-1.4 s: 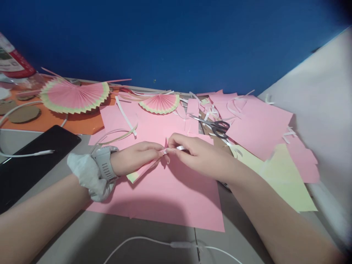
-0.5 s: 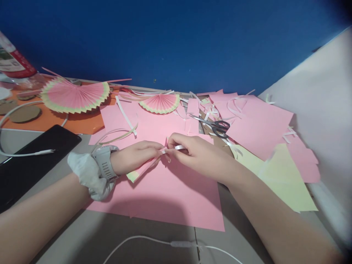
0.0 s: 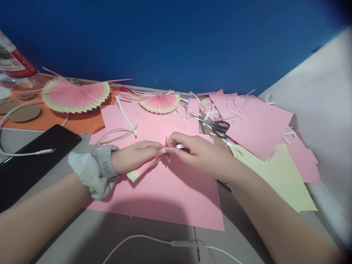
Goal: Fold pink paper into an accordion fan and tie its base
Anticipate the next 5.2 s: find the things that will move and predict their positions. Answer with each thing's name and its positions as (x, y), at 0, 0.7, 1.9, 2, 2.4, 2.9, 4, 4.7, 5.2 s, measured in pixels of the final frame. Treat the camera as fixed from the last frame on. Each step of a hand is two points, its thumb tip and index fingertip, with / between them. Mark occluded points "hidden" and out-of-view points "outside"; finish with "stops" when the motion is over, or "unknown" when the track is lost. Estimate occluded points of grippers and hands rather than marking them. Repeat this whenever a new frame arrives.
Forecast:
pink pleated paper fan with yellow edge: (157, 156) (157, 156) (157, 154) (157, 154) (158, 155) (161, 155) (165, 157) (162, 163) (163, 164)
left hand: (165, 150)/(172, 161) (166, 151)/(168, 162) (163, 149)/(157, 162) (163, 149)/(157, 162) (167, 147)/(163, 164) (165, 151)/(166, 162) (173, 152)/(165, 169) (178, 153)/(180, 163) (177, 156)/(183, 166)
right hand: (171, 148)/(173, 155) (170, 150)/(172, 155) (170, 146)/(170, 151) (170, 146)/(171, 151) (171, 147)/(172, 152) (182, 148)/(177, 153) (185, 142)/(184, 149) (183, 145)/(183, 152) (185, 144)/(184, 148)

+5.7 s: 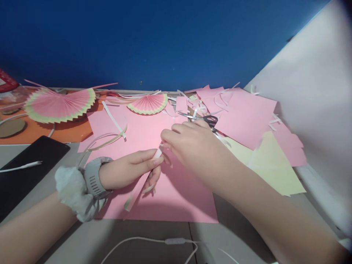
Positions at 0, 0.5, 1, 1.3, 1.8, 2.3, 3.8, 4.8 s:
pink pleated paper fan with yellow edge: (152, 165) (151, 167) (149, 164) (150, 164) (150, 157) (150, 156) (151, 163) (147, 161)
white tying strip: (161, 148) (161, 147) (164, 145) (169, 149) (166, 150) (173, 146) (160, 146) (165, 144)
left hand: (165, 157)/(160, 181) (164, 149)/(161, 164) (163, 150)/(164, 162) (163, 152)/(153, 173) (159, 152)/(152, 165) (159, 150)/(154, 165) (163, 154)/(158, 172) (161, 148)/(152, 160)
right hand: (169, 144)/(166, 145) (168, 147)/(166, 152) (171, 143)/(168, 148) (170, 149)/(170, 155) (173, 151)/(168, 158) (170, 145)/(169, 150) (169, 140)/(165, 143) (169, 142)/(162, 146)

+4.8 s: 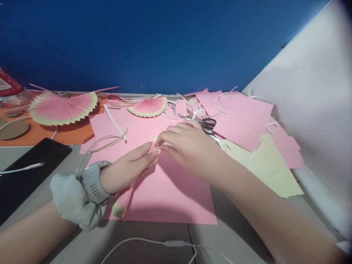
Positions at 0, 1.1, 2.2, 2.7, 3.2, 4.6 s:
pink pleated paper fan with yellow edge: (147, 163) (146, 159) (145, 162) (149, 164) (149, 165) (141, 170)
left hand: (161, 150)/(152, 161) (158, 147)/(157, 156) (160, 146)/(152, 158) (165, 153)/(157, 165) (163, 150)/(157, 167) (159, 146)/(164, 157)
right hand: (169, 144)/(162, 148) (168, 154)/(163, 154) (166, 144)/(163, 148) (169, 143)/(169, 149) (170, 142)/(171, 149) (165, 141)/(157, 139)

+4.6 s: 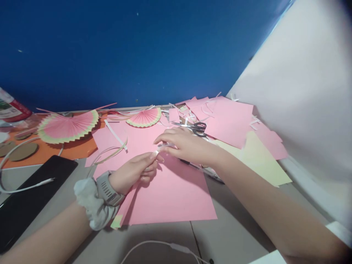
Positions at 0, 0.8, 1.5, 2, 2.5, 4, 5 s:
white tying strip: (164, 147) (164, 139) (163, 139) (163, 140) (162, 142) (168, 144) (169, 144)
black-handled scissors: (193, 128) (193, 128) (193, 128) (191, 127) (186, 166) (178, 167) (177, 165)
left hand: (157, 151)/(162, 161) (157, 153)/(160, 158) (157, 151)/(159, 158) (157, 151)/(160, 158) (158, 151)/(160, 163) (158, 158)/(157, 178) (158, 158)/(156, 177)
right hand: (162, 146)/(155, 146) (205, 129)/(201, 125) (202, 133)/(201, 134) (193, 143)/(199, 147) (191, 166)/(199, 184) (189, 176)/(191, 174) (188, 171)/(198, 177)

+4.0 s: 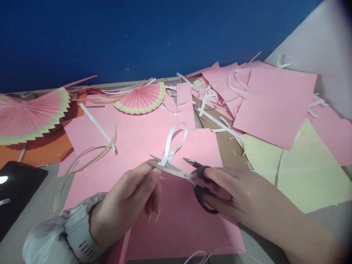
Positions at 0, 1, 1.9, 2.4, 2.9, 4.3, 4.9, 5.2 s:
pink pleated paper fan with yellow edge: (144, 197) (144, 196) (144, 194) (145, 191) (143, 188) (142, 219) (129, 210) (148, 177)
black-handled scissors: (190, 177) (189, 177) (189, 178) (189, 175) (190, 185) (217, 135) (219, 142) (219, 142)
left hand: (160, 170)/(158, 202) (160, 169)/(158, 201) (161, 169)/(158, 201) (160, 169)/(163, 189) (156, 165)/(155, 187) (138, 152)/(139, 164) (123, 148)/(137, 146) (135, 155)/(145, 142)
right hand: (204, 188)/(208, 187) (206, 187)/(221, 197) (207, 186)/(219, 195) (206, 186)/(212, 188) (208, 200)/(200, 181) (235, 142)/(231, 141) (124, 206)/(138, 211) (146, 173)/(149, 173)

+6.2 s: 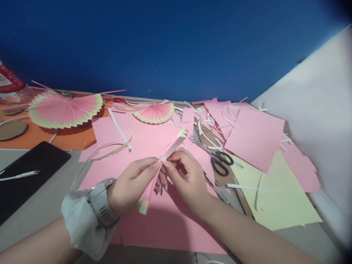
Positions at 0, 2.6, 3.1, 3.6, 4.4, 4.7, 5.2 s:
pink pleated paper fan with yellow edge: (160, 163) (151, 163) (159, 162) (165, 165) (160, 173) (158, 179) (159, 180)
left hand: (164, 163)/(168, 183) (160, 160)/(167, 175) (160, 155)/(166, 178) (166, 165)/(168, 175) (162, 161)/(166, 171) (158, 161)/(158, 174) (157, 163)/(154, 174)
right hand: (166, 161)/(169, 167) (167, 160)/(163, 168) (159, 167)/(159, 158) (168, 158)/(170, 163) (169, 159)/(159, 155) (165, 164)/(155, 159) (167, 162)/(155, 158)

